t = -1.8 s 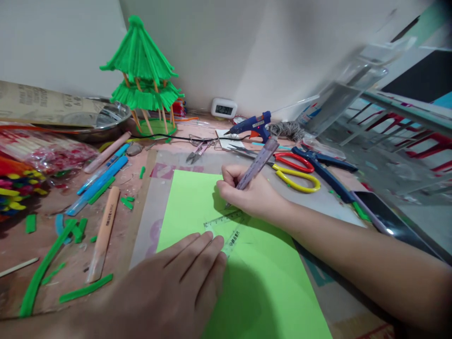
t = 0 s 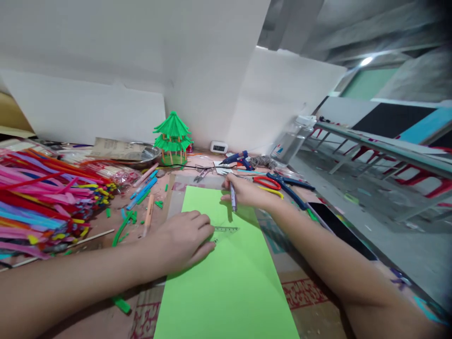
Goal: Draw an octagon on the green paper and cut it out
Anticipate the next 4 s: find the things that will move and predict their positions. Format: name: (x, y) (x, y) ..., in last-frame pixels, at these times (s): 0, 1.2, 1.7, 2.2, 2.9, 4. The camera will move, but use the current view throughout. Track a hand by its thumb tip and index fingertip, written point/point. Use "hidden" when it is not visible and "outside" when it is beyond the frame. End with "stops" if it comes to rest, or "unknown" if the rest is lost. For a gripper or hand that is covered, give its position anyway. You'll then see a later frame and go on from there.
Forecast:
green paper sheet: (225, 252) (193, 228) (194, 229) (193, 229) (198, 222) (206, 244)
clear triangle ruler: (221, 234) (200, 205) (202, 205) (210, 219) (222, 238) (214, 212)
lavender pen: (232, 195) hidden hidden (305, 209) (244, 194) (246, 199)
left hand: (213, 244)/(210, 236) (203, 232)/(204, 221) (199, 218)/(197, 195) (200, 227)/(200, 218) (210, 255)/(212, 248) (211, 246)/(213, 223)

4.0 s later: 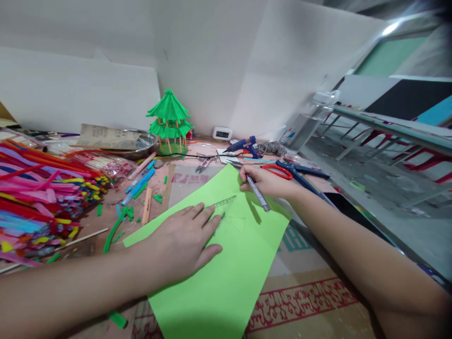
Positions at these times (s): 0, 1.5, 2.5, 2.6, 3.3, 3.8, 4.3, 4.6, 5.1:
green paper sheet: (212, 240) (220, 253) stops
clear triangle ruler: (220, 207) (225, 217) (222, 214) stops
lavender pen: (256, 192) (279, 205) (265, 232) stops
left hand: (218, 245)/(219, 219) (207, 244)/(223, 236) (215, 250)/(232, 232) (218, 254)/(235, 230) (213, 239)/(228, 231) stops
right hand: (240, 190)/(244, 181) (236, 186)/(246, 182) (237, 220)/(240, 221) stops

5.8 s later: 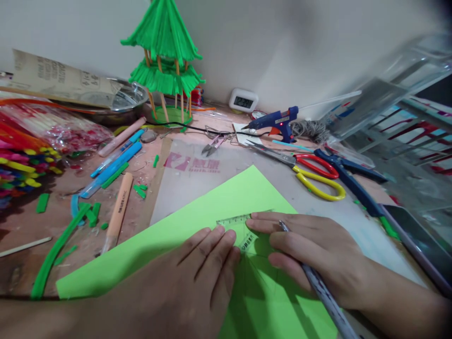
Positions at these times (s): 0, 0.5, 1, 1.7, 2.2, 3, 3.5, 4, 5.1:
lavender pen: (316, 282) (313, 279) (315, 282) (315, 283) (316, 283) (315, 285) (315, 284) (316, 285) outside
left hand: (221, 285)/(235, 256) (229, 288)/(254, 250) (222, 281)/(235, 255) (222, 279)/(234, 248) (220, 279)/(235, 251) (222, 278)/(233, 248) (220, 285)/(233, 251) (222, 279)/(234, 250) (205, 278)/(233, 246)
right hand: (269, 254)/(268, 253) (270, 258)/(272, 257) (271, 258)/(273, 256) (267, 255)/(269, 254) (269, 257)/(268, 255) (269, 259)/(269, 255) (268, 258)/(269, 255) (270, 260)/(271, 256) (311, 200)/(327, 232)

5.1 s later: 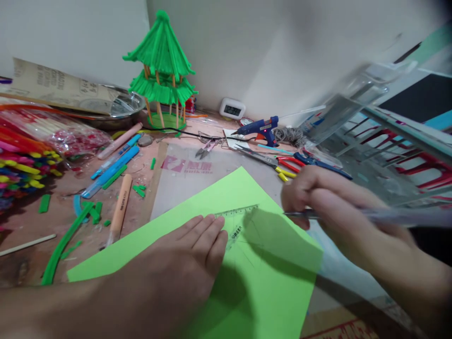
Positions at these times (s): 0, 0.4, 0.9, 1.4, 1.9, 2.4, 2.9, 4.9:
green paper sheet: (215, 259) (215, 259) (215, 259) (215, 259) (215, 259) (215, 259) (215, 259) (194, 244)
clear triangle ruler: (232, 223) (231, 223) (232, 223) (232, 223) (231, 225) (231, 227) (231, 226) (186, 223)
lavender pen: (371, 217) (273, 177) (280, 183) (277, 191) (267, 190) (264, 191) (263, 188) (261, 201)
left hand: (201, 262)/(224, 236) (203, 259)/(225, 236) (208, 259)/(225, 239) (210, 257)/(224, 239) (211, 256)/(224, 237) (207, 256)/(227, 235) (205, 260)/(225, 237) (171, 176)/(188, 165)
right hand: (281, 190)/(293, 214) (227, 183)/(249, 194) (233, 187)/(252, 200) (222, 197)/(243, 205) (211, 218)/(232, 207) (212, 223)/(229, 207) (214, 214)/(232, 202) (244, 190)/(248, 183)

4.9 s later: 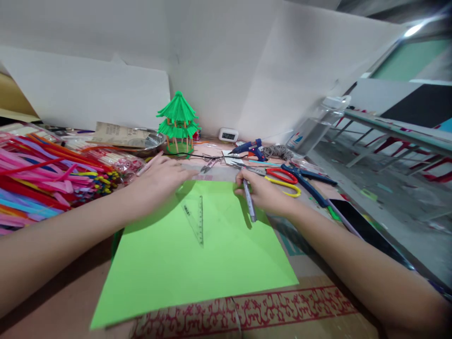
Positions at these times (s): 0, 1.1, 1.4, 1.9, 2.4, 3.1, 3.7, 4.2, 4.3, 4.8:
clear triangle ruler: (195, 216) (209, 216) (208, 216) (209, 217) (217, 207) (221, 204) (222, 206) stops
lavender pen: (249, 200) (256, 212) (248, 207) (250, 207) (249, 225) (251, 217) (251, 214) (251, 222) (253, 224) (254, 226)
left hand: (184, 183)/(196, 176) (204, 218)/(202, 213) (194, 222)/(200, 220) (194, 228)/(203, 220) (215, 225)/(218, 213) (213, 225)/(222, 220) (212, 233)/(224, 217) (210, 227)/(219, 222) (210, 227)/(219, 223) (209, 231)/(219, 225)
right hand: (236, 192)/(238, 187) (249, 203)/(246, 201) (240, 199)/(241, 197) (237, 195)/(239, 195) (233, 227)/(235, 230) (236, 216)/(234, 219) (237, 210)/(233, 212) (240, 220)/(232, 216) (241, 223)/(232, 219) (243, 223)/(235, 221)

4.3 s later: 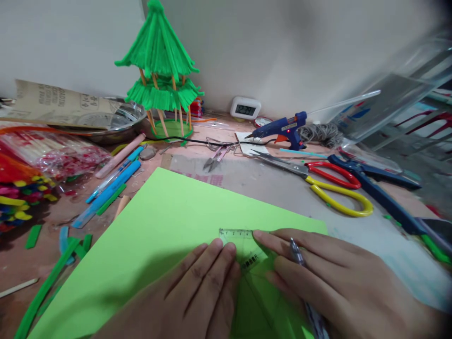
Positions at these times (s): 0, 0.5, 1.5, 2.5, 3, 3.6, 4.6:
lavender pen: (309, 294) (311, 299) (312, 305) (314, 305) (312, 298) (311, 299) (315, 305)
left hand: (219, 294)/(234, 272) (217, 301)/(235, 277) (222, 302)/(238, 272) (219, 295)/(234, 270) (215, 294)/(234, 272) (218, 294)/(234, 271) (223, 313)/(242, 267)
right hand: (281, 283)/(259, 267) (285, 286)/(265, 271) (283, 279)/(272, 269) (285, 281)/(273, 272) (289, 281)/(270, 267) (286, 277)/(271, 265) (283, 276)/(272, 271)

